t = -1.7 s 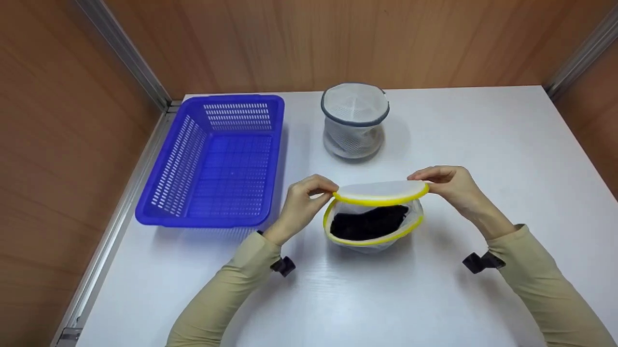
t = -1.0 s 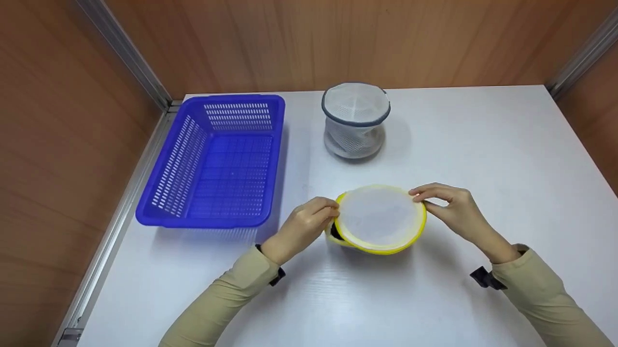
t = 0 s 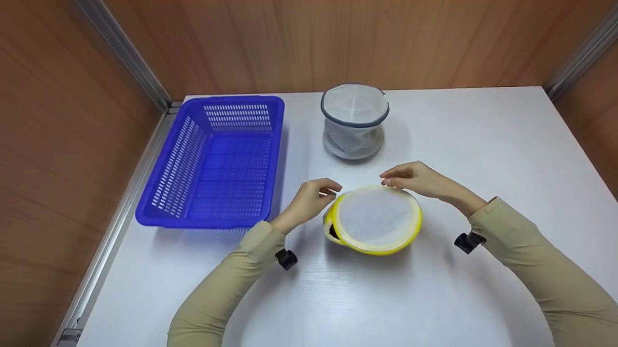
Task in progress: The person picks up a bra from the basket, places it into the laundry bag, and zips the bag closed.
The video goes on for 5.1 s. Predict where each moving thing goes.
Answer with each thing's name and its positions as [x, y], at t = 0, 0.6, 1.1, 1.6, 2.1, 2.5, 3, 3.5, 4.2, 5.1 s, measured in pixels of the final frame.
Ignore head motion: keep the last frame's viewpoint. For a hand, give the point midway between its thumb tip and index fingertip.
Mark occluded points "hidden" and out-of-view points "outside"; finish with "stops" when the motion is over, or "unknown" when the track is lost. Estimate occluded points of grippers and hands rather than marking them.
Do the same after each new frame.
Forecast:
left hand: [334, 193] [342, 198] [339, 204] [331, 205] [326, 218] [334, 231] [320, 214] [317, 194] [323, 184] [323, 193]
right hand: [379, 180] [370, 192] [371, 196] [371, 193] [381, 184] [388, 181] [387, 189] [372, 177] [346, 182] [351, 186]

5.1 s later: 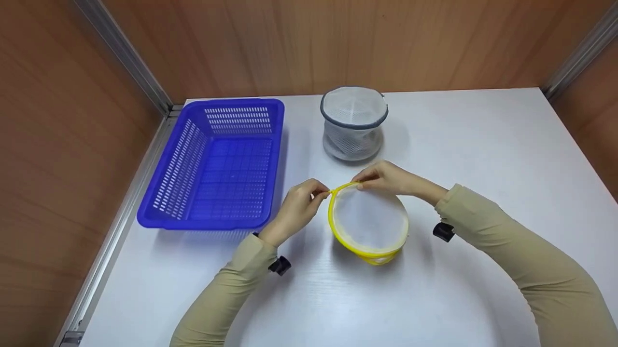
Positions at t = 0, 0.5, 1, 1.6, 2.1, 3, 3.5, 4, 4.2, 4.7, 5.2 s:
left hand: [323, 194] [320, 208] [323, 219] [333, 231] [323, 219] [325, 182] [334, 175] [336, 181] [334, 185] [327, 196] [326, 207]
right hand: [351, 187] [357, 183] [366, 178] [374, 174] [380, 184] [359, 169] [351, 174] [356, 180] [359, 180] [371, 175] [374, 175]

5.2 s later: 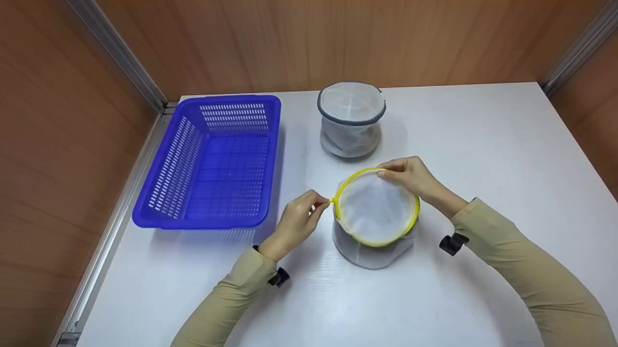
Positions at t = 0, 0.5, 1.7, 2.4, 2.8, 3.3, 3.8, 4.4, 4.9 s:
white mesh laundry bag with yellow rim: [377, 217] [376, 217] [376, 219] [377, 219] [381, 214] [379, 199] [373, 181] [365, 171] [363, 172]
left hand: [324, 205] [326, 217] [329, 221] [335, 223] [340, 212] [339, 183] [333, 161] [323, 147] [321, 150]
right hand: [372, 172] [374, 171] [386, 174] [408, 190] [413, 188] [413, 175] [409, 159] [397, 149] [393, 150]

